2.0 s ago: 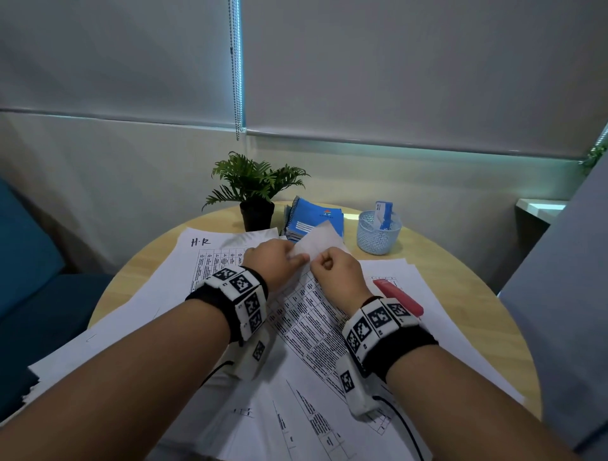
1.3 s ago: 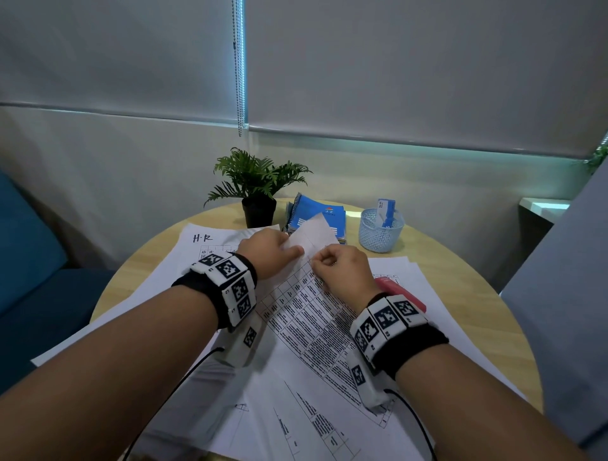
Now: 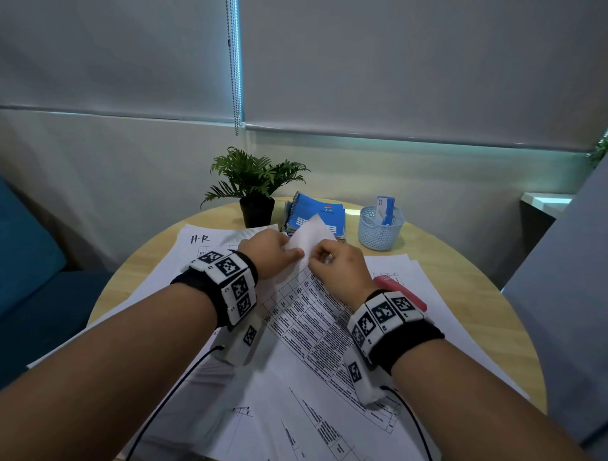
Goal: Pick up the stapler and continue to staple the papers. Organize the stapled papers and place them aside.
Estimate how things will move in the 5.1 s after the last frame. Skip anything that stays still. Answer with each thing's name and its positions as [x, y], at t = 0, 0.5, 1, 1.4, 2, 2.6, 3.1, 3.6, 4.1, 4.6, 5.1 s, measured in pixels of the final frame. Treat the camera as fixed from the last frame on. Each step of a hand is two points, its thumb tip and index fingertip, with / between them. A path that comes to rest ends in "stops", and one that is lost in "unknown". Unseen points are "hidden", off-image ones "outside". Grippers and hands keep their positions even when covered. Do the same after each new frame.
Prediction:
set of printed sheets marked HR: [321, 342] [326, 348] [327, 351] [326, 350] [327, 348] [303, 340] [295, 338] [289, 337] [328, 319] [324, 252] [334, 169]
left hand: [304, 246]/[283, 257] [307, 250]/[289, 263] [309, 251]/[289, 261] [304, 245]/[287, 260] [291, 269]/[283, 274] [261, 290]/[258, 270] unknown
right hand: [312, 258]/[312, 261] [318, 264]/[324, 276] [318, 266]/[318, 268] [315, 263]/[316, 265] [337, 255]/[338, 257] [518, 299]/[524, 307] [594, 391]/[597, 394] [591, 367]/[584, 373] [410, 261]/[416, 250] [356, 203]/[360, 206] [399, 142]/[396, 144]

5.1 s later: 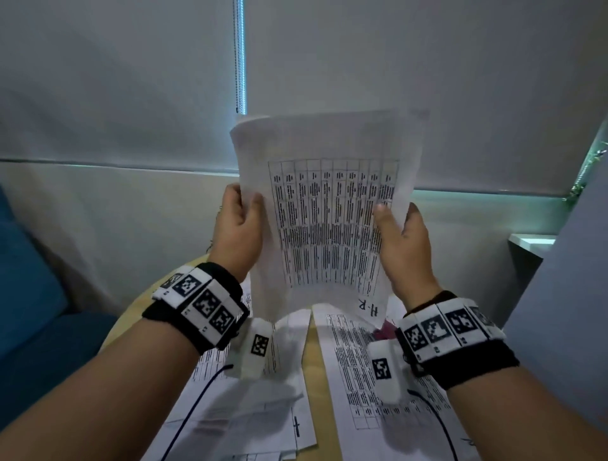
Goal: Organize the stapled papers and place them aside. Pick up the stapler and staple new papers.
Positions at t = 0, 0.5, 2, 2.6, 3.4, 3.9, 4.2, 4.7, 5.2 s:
red stapler: [386, 332] [386, 332] hidden hidden [394, 347] [377, 296] [383, 279] [352, 289] [358, 290]
set of printed sheets marked HR: [328, 223] [319, 256] [303, 287] [288, 322] [289, 372] [291, 374] [290, 372] [291, 375] [294, 377]
left hand: [257, 190]/[260, 191] [266, 229]/[259, 221] [226, 271]/[221, 264] [217, 274]/[195, 246] [309, 297]/[317, 287] [309, 297]/[315, 286] [308, 295]/[317, 287] [312, 298]/[320, 288] [320, 302]/[327, 295]
right hand: [382, 201]/[380, 201] [369, 237]/[378, 226] [384, 279]/[390, 275] [358, 301]/[353, 289] [374, 333]/[395, 331] [365, 288]/[370, 286] [367, 268]/[386, 271] [350, 259]/[350, 275] [354, 264]/[352, 275]

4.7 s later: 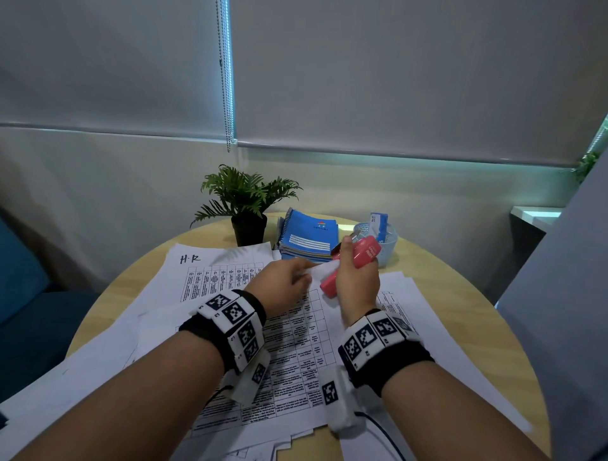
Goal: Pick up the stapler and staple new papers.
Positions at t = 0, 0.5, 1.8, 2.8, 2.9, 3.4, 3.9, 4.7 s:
red stapler: [351, 265] [357, 267] [395, 314] [304, 315] [304, 314] [300, 314] [304, 315] [336, 289]
set of printed sheets marked HR: [285, 359] [287, 362] [350, 336] [374, 350] stops
set of printed sheets marked HR: [209, 283] [209, 283] [209, 283] [209, 283] [209, 283] [223, 340] [224, 343] [263, 299]
left hand: [308, 276]/[316, 266] [316, 281]/[324, 272] [255, 302]/[255, 287] [241, 332]/[250, 322] [241, 321]/[249, 319] [211, 267]/[207, 257] [200, 262]/[199, 250] [227, 164]/[225, 167]
right hand: [349, 234]/[349, 251] [353, 239]/[351, 251] [368, 285]/[377, 306] [278, 304]/[303, 311] [280, 304]/[306, 308] [281, 308]/[305, 306] [282, 309]/[308, 309] [320, 258]/[314, 274]

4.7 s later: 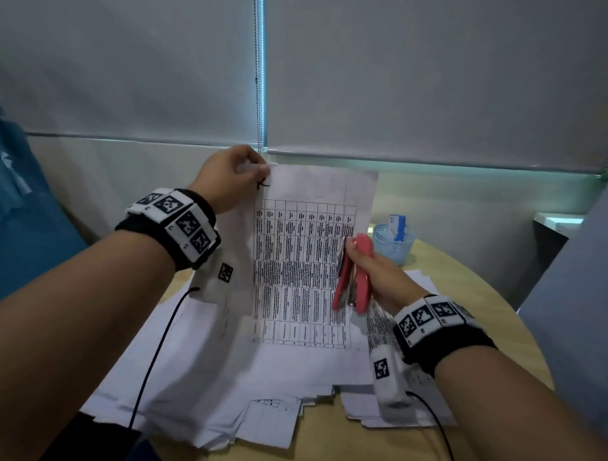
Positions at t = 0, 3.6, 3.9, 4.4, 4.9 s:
red stapler: [356, 274] hidden [358, 322] [398, 323] [405, 311]
set of printed sheets marked HR: [295, 276] [339, 370] [353, 369] [367, 362] [339, 357]
left hand: [267, 165]/[265, 167] [291, 325]/[306, 300] [295, 315]/[300, 308] [296, 308]/[287, 286] [300, 290]/[303, 281]

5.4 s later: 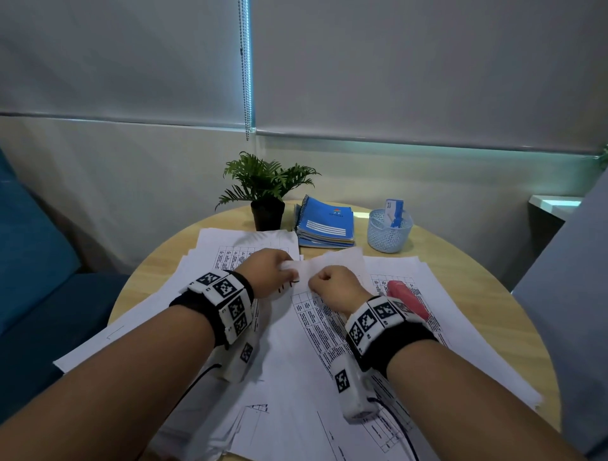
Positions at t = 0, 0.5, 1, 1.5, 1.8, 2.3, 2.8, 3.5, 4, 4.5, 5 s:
red stapler: [408, 299] [408, 299] [408, 299] [408, 299] [408, 299] [408, 299] [408, 299] [391, 309] [346, 299] [340, 296] [338, 292]
set of printed sheets marked HR: [337, 356] [344, 356] [341, 358] [352, 357] [343, 353] [329, 352] [339, 354] [358, 360] [356, 366] [352, 368] [350, 368]
left hand: [298, 271]/[289, 273] [296, 269]/[290, 272] [286, 272]/[283, 269] [276, 305]/[285, 289] [278, 307]/[282, 292] [276, 310]/[278, 292] [284, 311]/[284, 294] [296, 306]/[301, 293] [302, 306]/[315, 286] [310, 301]/[319, 292] [300, 312]/[322, 292]
right hand: [311, 280]/[315, 289] [314, 279]/[311, 285] [324, 247]/[323, 250] [417, 265]/[411, 265] [530, 297]/[528, 299] outside/[589, 367] [562, 313]/[553, 324] [371, 309]/[394, 290] [343, 294]/[350, 282] [339, 298]/[342, 279] [333, 292]/[337, 278]

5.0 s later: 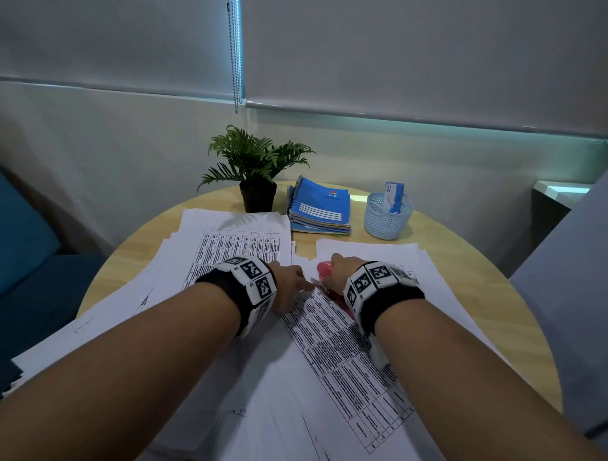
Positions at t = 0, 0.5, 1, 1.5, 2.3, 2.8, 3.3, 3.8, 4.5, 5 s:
red stapler: [332, 284] [336, 288] [342, 291] [397, 297] [410, 286] stops
set of printed sheets marked HR: [342, 363] [342, 364] [344, 362] [351, 356] [334, 347] [328, 345] [328, 344] [328, 347] [336, 340] [314, 337]
left hand: [291, 303]/[315, 281] [298, 303]/[317, 279] [295, 301]/[317, 282] [291, 293]/[286, 263] [302, 246]/[299, 244] [305, 235]/[292, 251] [309, 235]/[299, 249] [307, 248]/[292, 261] [286, 291]/[291, 242] [276, 291]/[287, 259]
right hand: [326, 281]/[332, 266] [327, 286]/[332, 276] [334, 287]/[337, 278] [384, 271]/[401, 258] [323, 255]/[331, 272] [319, 250]/[323, 256] [321, 257]/[322, 257] [324, 242]/[324, 244] [447, 247]/[440, 250] [586, 322]/[573, 323]

